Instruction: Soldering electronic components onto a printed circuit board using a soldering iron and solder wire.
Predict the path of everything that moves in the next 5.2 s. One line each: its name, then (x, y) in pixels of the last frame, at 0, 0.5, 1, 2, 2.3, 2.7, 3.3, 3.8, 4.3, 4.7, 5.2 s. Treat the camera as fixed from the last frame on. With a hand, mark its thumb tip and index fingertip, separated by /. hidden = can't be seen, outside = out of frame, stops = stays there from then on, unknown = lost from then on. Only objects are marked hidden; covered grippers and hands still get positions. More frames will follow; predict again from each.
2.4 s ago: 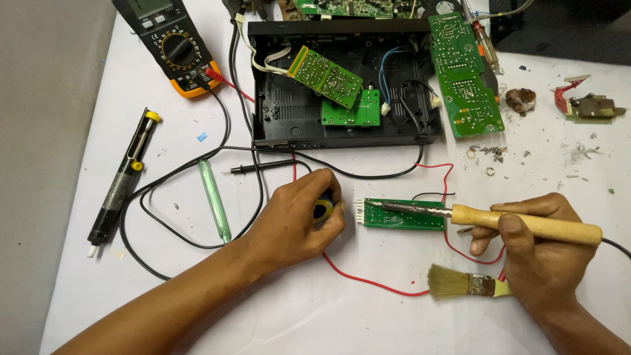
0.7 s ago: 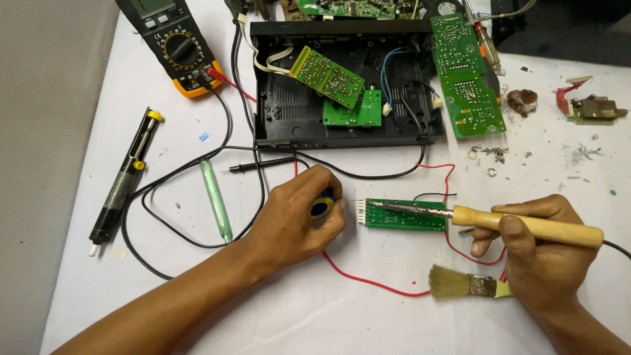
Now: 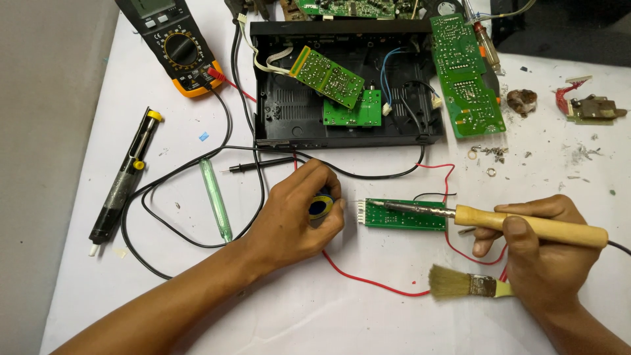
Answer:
wooden-handled soldering iron: (486, 220) (493, 216) (493, 218) (531, 189) (519, 164) (533, 209) (495, 215) (486, 215) (485, 215) (522, 204) (550, 196)
blue and yellow solder wire spool: (318, 205) (321, 205) (323, 211) (322, 209) (320, 210) (320, 210) (320, 210) (322, 211) (322, 212) (334, 211) (352, 197)
small green circuit board with white pin connector: (402, 214) (402, 214) (402, 214) (402, 214) (402, 214) (402, 214) (402, 214) (402, 214) (402, 214) (405, 214) (403, 193)
yellow-handled paintbrush: (483, 286) (483, 286) (483, 286) (483, 286) (468, 292) (471, 298) stops
left hand: (339, 202)/(333, 199) (334, 206)/(333, 201) (335, 212)/(334, 206) (336, 211)/(332, 206) (335, 211)/(331, 207) (335, 211)/(331, 206) (336, 212)/(331, 208) (335, 213)/(333, 209) (336, 213)/(333, 207) (354, 215)/(353, 207) (375, 210)/(362, 192)
right hand: (511, 213)/(509, 214) (521, 210)/(514, 212) (524, 210)/(518, 213) (575, 188)/(557, 184) (561, 162)/(540, 165) (568, 202)/(560, 204) (517, 204)/(515, 209) (506, 204)/(506, 210) (504, 204)/(504, 210) (554, 194)/(546, 205) (593, 185)/(576, 198)

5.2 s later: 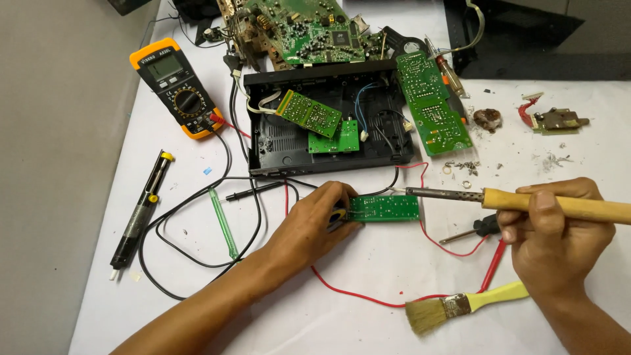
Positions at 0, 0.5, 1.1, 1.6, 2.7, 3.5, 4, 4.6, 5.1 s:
wooden-handled soldering iron: (513, 201) (502, 201) (462, 204) (457, 206) stops
blue and yellow solder wire spool: (336, 215) (332, 207) (305, 206) (310, 210) stops
left hand: (358, 226)/(344, 209) (358, 219)/(340, 202) (321, 201)/(318, 196) (325, 207)/(321, 203) stops
right hand: (544, 188)/(537, 202) (529, 188)/(523, 200) (480, 199)/(480, 201) (470, 199)/(472, 201) (468, 200)/(470, 202) stops

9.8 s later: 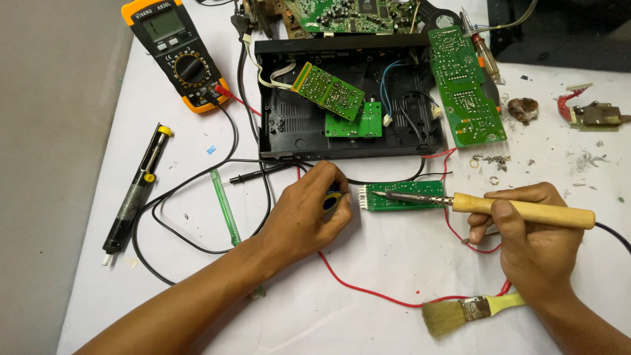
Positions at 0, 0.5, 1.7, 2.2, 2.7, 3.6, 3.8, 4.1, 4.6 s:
wooden-handled soldering iron: (481, 206) (481, 206) hidden hidden outside outside outside outside outside

